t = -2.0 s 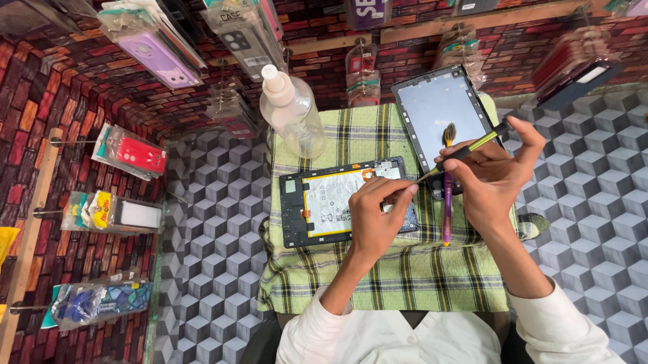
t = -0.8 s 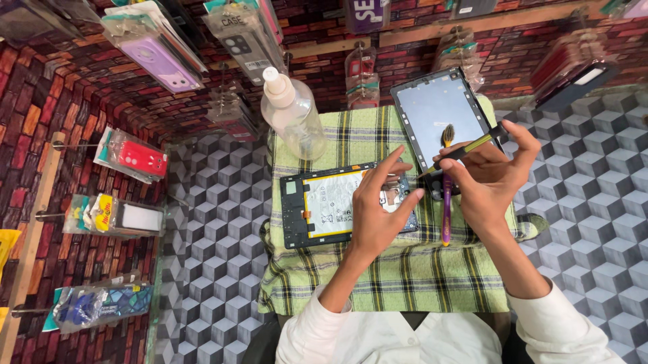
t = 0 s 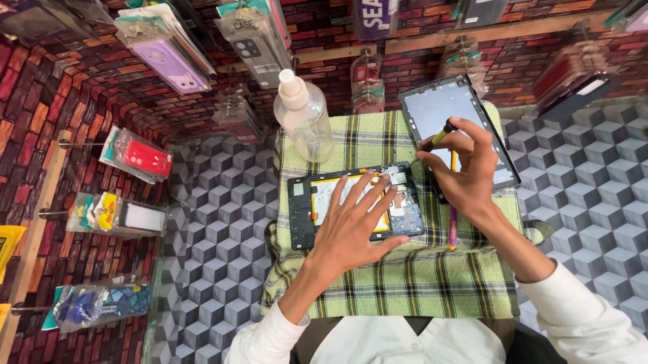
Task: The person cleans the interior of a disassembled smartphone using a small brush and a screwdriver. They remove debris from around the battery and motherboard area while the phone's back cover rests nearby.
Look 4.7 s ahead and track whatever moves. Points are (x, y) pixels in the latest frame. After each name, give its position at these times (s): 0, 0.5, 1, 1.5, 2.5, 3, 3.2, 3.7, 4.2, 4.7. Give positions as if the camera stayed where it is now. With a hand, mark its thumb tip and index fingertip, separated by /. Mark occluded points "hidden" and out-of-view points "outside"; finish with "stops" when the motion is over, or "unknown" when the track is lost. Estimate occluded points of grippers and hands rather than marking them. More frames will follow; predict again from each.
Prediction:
green and black precision screwdriver: (434, 140) (430, 137) (427, 137) (419, 144) (410, 148) stops
right hand: (422, 154)/(454, 119) (417, 150)/(448, 114) (416, 151)/(444, 116) (407, 156)/(428, 126) (408, 161)/(417, 133) (403, 156)/(420, 129) (407, 160)/(416, 134) (405, 157)/(416, 132) (406, 160)/(419, 135) (405, 155)/(421, 129)

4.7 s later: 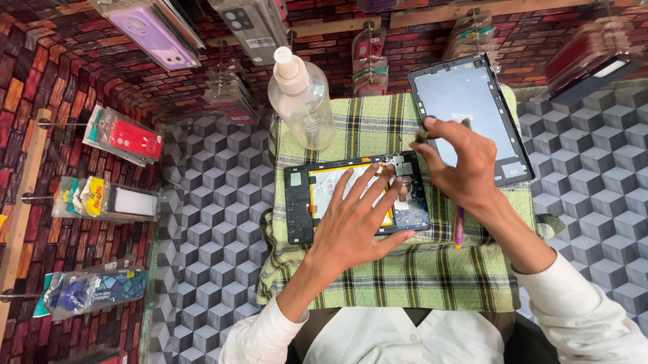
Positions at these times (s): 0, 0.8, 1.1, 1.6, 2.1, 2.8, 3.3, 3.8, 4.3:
right hand: (412, 142)/(433, 113) (409, 145)/(434, 114) (412, 144)/(430, 117) (413, 143)/(444, 114) (415, 143)/(431, 116) (419, 145)/(434, 118) (411, 143)/(432, 119) (415, 151)/(436, 125) (412, 147)/(432, 127)

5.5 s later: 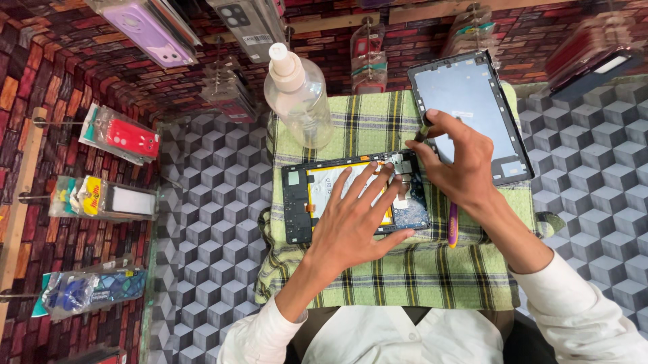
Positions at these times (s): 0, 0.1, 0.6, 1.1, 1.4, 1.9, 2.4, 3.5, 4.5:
green and black precision screwdriver: (422, 132) (421, 132) (422, 129) (423, 131) (422, 133) (414, 137) (479, 109) (375, 194) (383, 203)
yellow and purple toothbrush: (454, 208) (454, 208) (454, 208) (454, 208) (454, 208) (454, 208) (454, 208) (454, 208) (434, 211)
left hand: (413, 233)/(397, 181) (413, 233)/(398, 181) (413, 233)/(397, 181) (413, 233)/(398, 181) (413, 234)/(398, 182) (413, 233)/(398, 181) (412, 235)/(397, 180) (375, 204)/(366, 202) (382, 210)/(376, 179)
right hand: (411, 142)/(432, 108) (413, 147)/(432, 114) (415, 141)/(432, 111) (413, 144)/(430, 113) (410, 144)/(431, 114) (411, 147)/(422, 117) (451, 127)/(523, 90) (444, 191)/(464, 151) (457, 244)/(431, 199)

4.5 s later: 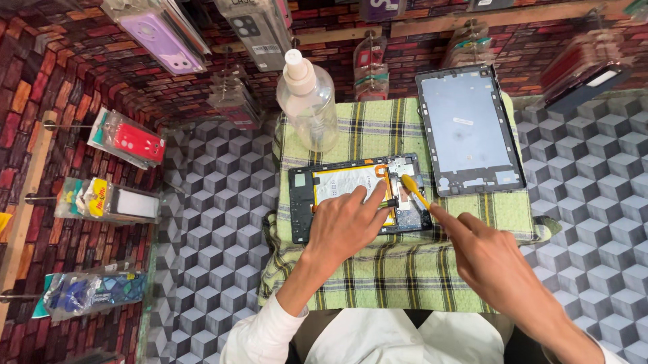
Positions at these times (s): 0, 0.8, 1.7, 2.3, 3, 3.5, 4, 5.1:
yellow and purple toothbrush: (436, 211) (445, 236) (454, 231) (448, 222) (465, 219) (464, 219) (476, 225) (443, 234)
right hand: (459, 244)/(433, 200) (470, 264)/(445, 222) (473, 243)/(453, 221) (469, 237)/(450, 216) (477, 233)/(466, 213) (476, 231)/(467, 213) (491, 238)/(479, 218) (457, 243)/(443, 228)

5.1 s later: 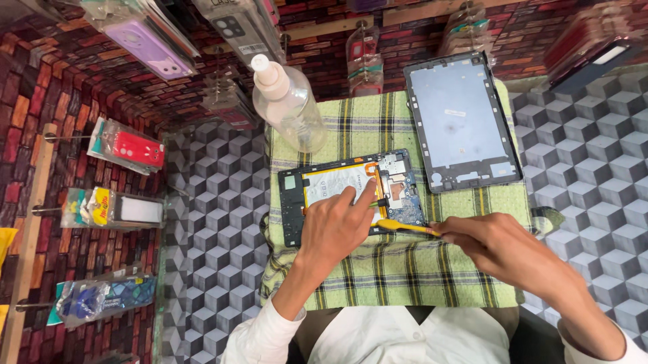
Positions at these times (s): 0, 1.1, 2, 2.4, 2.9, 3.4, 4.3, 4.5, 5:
yellow and purple toothbrush: (435, 233) (438, 216) (431, 189) (438, 220) (430, 228) (417, 207) (428, 181) (428, 178) (444, 226)
right hand: (450, 241)/(436, 226) (457, 229)/(445, 209) (454, 222)/(439, 181) (463, 255)/(446, 210) (455, 262)/(435, 212) (439, 240)/(423, 201) (449, 214)/(438, 176) (449, 213)/(438, 173) (470, 269)/(454, 219)

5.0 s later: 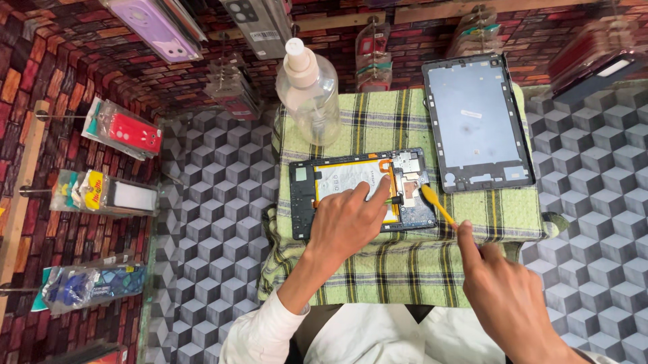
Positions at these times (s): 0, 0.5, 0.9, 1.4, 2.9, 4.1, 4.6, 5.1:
green and black precision screwdriver: (392, 201) (391, 200) (389, 199) (390, 200) (400, 200) (470, 159) (455, 159) (447, 157)
yellow and purple toothbrush: (457, 227) (448, 261) (493, 151) (475, 151) (484, 165) stops
left hand: (381, 204)/(384, 179) (380, 203)/(383, 178) (382, 204)/(383, 178) (382, 203)/(383, 178) (386, 206)/(394, 169) (394, 236)/(388, 170) (398, 230)/(386, 173) (397, 227)/(385, 169)
right hand: (482, 272)/(467, 220) (477, 287)/(454, 250) (503, 172)/(501, 152) (486, 163)/(489, 152) (416, 336)/(432, 312) (461, 164)/(465, 137) (454, 159)/(476, 127) (435, 174)/(465, 122)

